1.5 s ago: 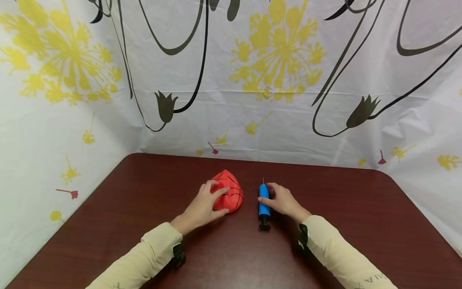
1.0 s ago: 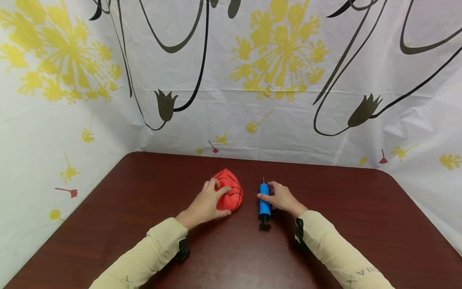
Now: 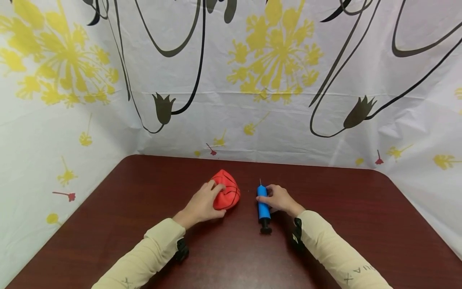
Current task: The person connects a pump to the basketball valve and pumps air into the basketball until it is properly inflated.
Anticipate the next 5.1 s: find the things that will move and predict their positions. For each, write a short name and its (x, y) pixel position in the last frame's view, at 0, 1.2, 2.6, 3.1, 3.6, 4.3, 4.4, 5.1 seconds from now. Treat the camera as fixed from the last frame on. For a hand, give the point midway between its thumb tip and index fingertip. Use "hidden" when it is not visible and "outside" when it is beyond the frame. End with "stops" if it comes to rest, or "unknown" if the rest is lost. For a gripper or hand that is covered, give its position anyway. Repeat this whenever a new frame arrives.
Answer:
red-orange basketball: (225, 189) (220, 184) (227, 186) (226, 191) (223, 191) (223, 194) (216, 197) (205, 195)
blue hand pump with black plunger: (263, 206) (267, 209) (277, 210) (272, 218) (269, 222) (265, 223) stops
left hand: (229, 201) (225, 189) (234, 190) (233, 194) (231, 195) (231, 198) stops
right hand: (266, 194) (268, 195) (272, 197) (263, 206) (256, 215) (254, 219) stops

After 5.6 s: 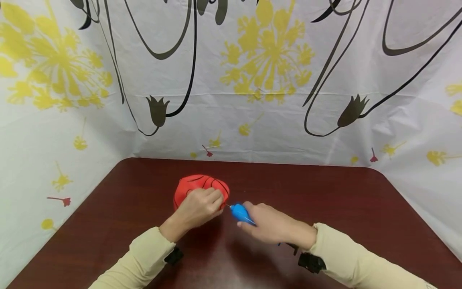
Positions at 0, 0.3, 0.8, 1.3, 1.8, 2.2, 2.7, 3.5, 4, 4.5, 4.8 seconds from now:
red-orange basketball: (200, 192) (201, 197) (200, 196) (201, 199) (202, 200) (209, 186) (210, 187) (209, 196) (212, 193) (211, 195) (216, 194)
left hand: (226, 203) (226, 211) (226, 210) (228, 215) (229, 216) (232, 199) (233, 197) (235, 209) (235, 210) (235, 209) (237, 205)
right hand: (243, 222) (241, 225) (241, 224) (239, 228) (236, 228) (243, 217) (243, 216) (246, 226) (242, 225) (239, 225) (243, 221)

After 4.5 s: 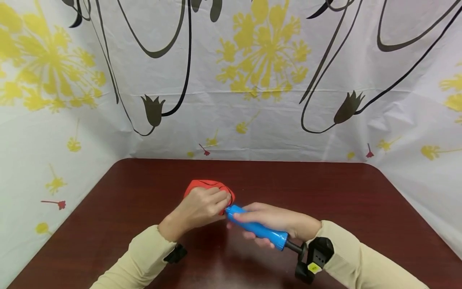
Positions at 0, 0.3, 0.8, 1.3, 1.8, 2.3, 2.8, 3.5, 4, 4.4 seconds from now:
red-orange basketball: (209, 194) (214, 193) (208, 193) (216, 207) (192, 195) (181, 203) (173, 202) (167, 202) (179, 201) (166, 202)
blue hand pump with black plunger: (257, 226) (259, 227) (250, 213) (248, 208) (235, 199) (224, 202) (214, 202) (207, 201) (220, 207) (206, 203)
left hand: (234, 208) (235, 204) (225, 197) (239, 199) (261, 201) (242, 204) (233, 204) (226, 206) (239, 211) (228, 209)
right hand: (237, 223) (241, 220) (263, 224) (261, 218) (252, 213) (255, 211) (268, 222) (292, 232) (259, 225) (292, 241)

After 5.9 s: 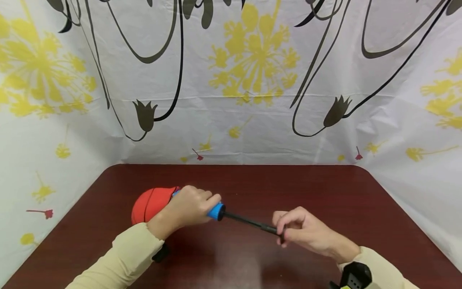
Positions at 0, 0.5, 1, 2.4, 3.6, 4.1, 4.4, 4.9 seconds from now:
red-orange basketball: (152, 206) (163, 210) (160, 207) (164, 206) (161, 204) (168, 209) (155, 208) (163, 203)
blue hand pump with black plunger: (199, 204) (207, 210) (204, 208) (208, 206) (204, 207) (213, 213) (201, 207) (207, 205)
left hand: (221, 208) (226, 212) (224, 211) (229, 209) (227, 211) (233, 217) (224, 210) (227, 209)
right hand: (279, 235) (260, 229) (244, 225) (254, 219) (284, 238) (271, 238) (273, 225) (278, 229)

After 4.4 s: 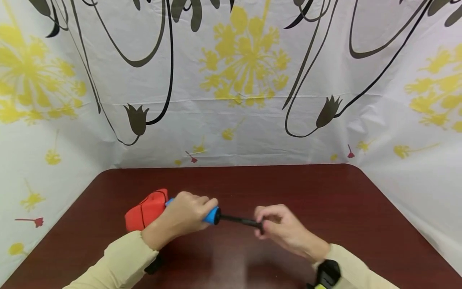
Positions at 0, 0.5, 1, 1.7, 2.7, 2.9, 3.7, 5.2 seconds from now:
red-orange basketball: (147, 213) (154, 207) (155, 210) (157, 211) (143, 215) (145, 215) (158, 211) (162, 210)
blue hand pump with black plunger: (193, 210) (199, 208) (200, 209) (199, 213) (188, 212) (193, 217) (202, 210) (204, 213)
left hand: (217, 212) (220, 211) (221, 213) (222, 217) (213, 215) (215, 218) (224, 215) (226, 214)
right hand: (264, 226) (270, 230) (243, 221) (241, 226) (275, 228) (256, 236) (245, 222) (253, 226)

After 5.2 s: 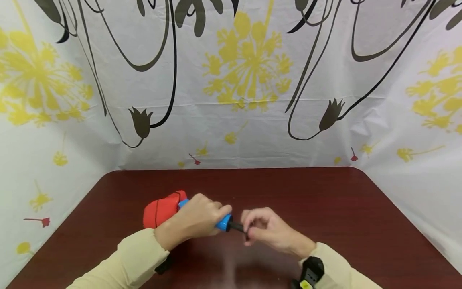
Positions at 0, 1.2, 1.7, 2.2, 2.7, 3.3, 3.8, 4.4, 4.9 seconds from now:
red-orange basketball: (164, 212) (156, 217) (162, 220) (173, 210) (161, 209) (156, 212) (161, 217) (164, 220) (156, 219)
blue hand pump with black plunger: (206, 215) (196, 208) (210, 222) (218, 217) (205, 212) (200, 212) (207, 220) (204, 218) (202, 216)
left hand: (228, 217) (218, 212) (229, 223) (236, 220) (228, 216) (223, 216) (229, 223) (225, 222) (221, 218)
right hand: (253, 229) (279, 219) (260, 230) (261, 237) (289, 238) (283, 237) (265, 238) (247, 234) (254, 231)

